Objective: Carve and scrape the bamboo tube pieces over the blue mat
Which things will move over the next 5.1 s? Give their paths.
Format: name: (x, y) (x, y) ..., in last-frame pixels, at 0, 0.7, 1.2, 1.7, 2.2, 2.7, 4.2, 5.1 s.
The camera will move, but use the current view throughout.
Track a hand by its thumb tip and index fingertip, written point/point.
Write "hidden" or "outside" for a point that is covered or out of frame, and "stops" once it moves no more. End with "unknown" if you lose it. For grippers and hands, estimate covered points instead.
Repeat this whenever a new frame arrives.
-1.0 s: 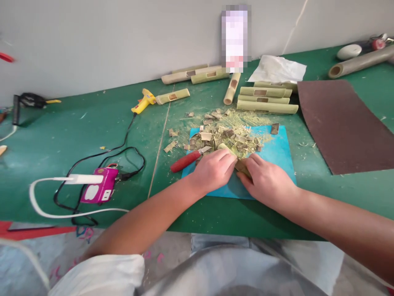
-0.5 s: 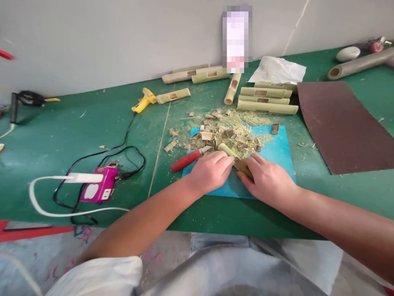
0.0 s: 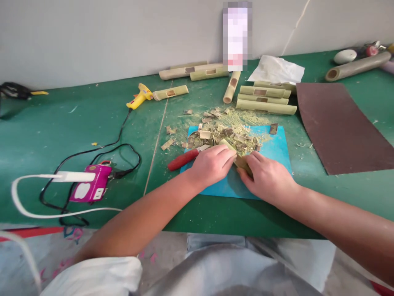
left hand: (234, 158)/(233, 160) (226, 150)/(229, 150) (226, 156)/(230, 154) (222, 148)/(225, 146) (223, 146)/(224, 145) (234, 157)/(235, 155) stops
right hand: (241, 169)/(247, 169) (245, 162)/(246, 159) (245, 163)/(247, 160) (243, 168)/(247, 161) (242, 169)/(244, 161) (242, 168)/(250, 169) stops

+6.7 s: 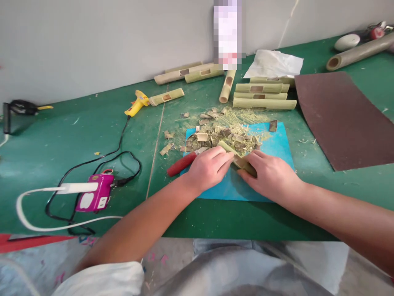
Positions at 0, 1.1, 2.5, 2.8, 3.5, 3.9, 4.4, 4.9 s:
small folded sandpaper strip: hidden hidden (216, 160) (218, 166) (219, 166) (218, 167) (219, 166) (217, 163)
left hand: (233, 159)/(235, 157) (232, 160)/(233, 159) (227, 155)/(228, 157) (229, 164)/(231, 164) (230, 165)/(233, 163) (230, 166)/(233, 166) (231, 166)/(233, 164) (229, 160)/(232, 160)
right hand: (242, 171)/(248, 170) (241, 171)/(248, 170) (249, 166)/(242, 160) (250, 165)/(241, 158) (242, 165)/(240, 159) stops

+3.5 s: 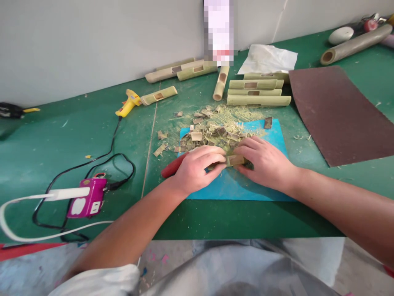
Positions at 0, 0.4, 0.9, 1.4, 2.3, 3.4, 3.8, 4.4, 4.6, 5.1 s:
small folded sandpaper strip: (213, 166) (212, 167) (213, 166) (211, 163) (215, 161) (217, 163) (211, 165) (214, 160) (209, 159) (209, 157)
left hand: (225, 164)/(227, 163) (225, 165)/(228, 165) (226, 165)/(227, 163) (223, 160)/(226, 159) (225, 157)/(229, 154) (226, 159)/(232, 157) (224, 158)/(230, 156) (225, 157)/(228, 156) (221, 159)/(223, 157) (219, 155)/(219, 155)

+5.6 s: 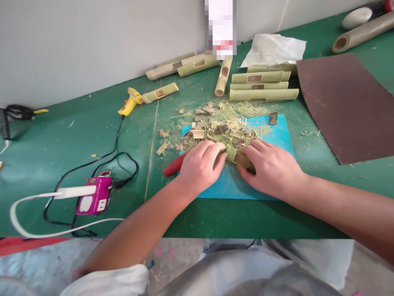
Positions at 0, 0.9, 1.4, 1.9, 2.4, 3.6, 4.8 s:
left hand: (223, 152)/(225, 150) (217, 146)/(218, 148) (225, 149)/(227, 153) (228, 151)/(230, 155) (227, 150)/(229, 153) (225, 154)/(228, 160) (219, 150)/(220, 155)

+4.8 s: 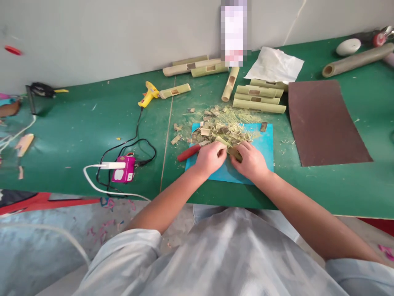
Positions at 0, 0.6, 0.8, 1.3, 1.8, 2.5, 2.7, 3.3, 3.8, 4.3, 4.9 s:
small folded sandpaper strip: (220, 152) (212, 141) (207, 132) (214, 101) (202, 119) (199, 130) (203, 133) (210, 143) (209, 144) (210, 145) (212, 145)
left hand: (219, 146)/(219, 150) (216, 140)/(217, 142) (213, 131)/(212, 131) (216, 90)/(216, 93) (200, 106)/(203, 109) (205, 131)/(205, 130) (209, 133)/(210, 132) (216, 142)/(217, 139) (215, 142)/(217, 139) (215, 144)/(218, 140) (216, 145)/(219, 141)
right hand: (232, 156)/(233, 155) (232, 155)/(233, 154) (232, 155)/(233, 153) (231, 156)/(232, 152) (232, 155)/(233, 151) (233, 156)/(233, 150) (233, 156)/(233, 151) (233, 157)/(235, 156) (237, 156)/(236, 152) (237, 159)/(235, 155) (242, 145)/(242, 136)

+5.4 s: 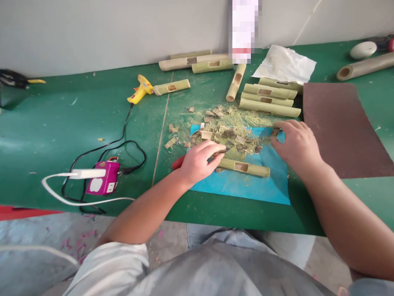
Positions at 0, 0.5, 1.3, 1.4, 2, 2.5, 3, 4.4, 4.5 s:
green bamboo tube with notch: (241, 167) (241, 167) (240, 168) (240, 167) (236, 159) stops
small folded sandpaper strip: (217, 154) (217, 156) (209, 146) (208, 145) (211, 146) (213, 149) (212, 145) (217, 153) (218, 153)
small dark sandpaper square: (275, 132) (255, 150) stops
left hand: (222, 154)/(226, 150) (222, 155)/(225, 152) (213, 147)/(215, 142) (211, 146)/(213, 140) (216, 143)/(219, 139) (220, 145)/(222, 145) (218, 144)/(220, 141) (224, 151)/(228, 144) (225, 151)/(229, 143)
right hand: (272, 137)/(272, 126) (252, 159)/(249, 147) (247, 174)/(255, 171) (246, 172)/(254, 170) (238, 166)/(245, 167) stops

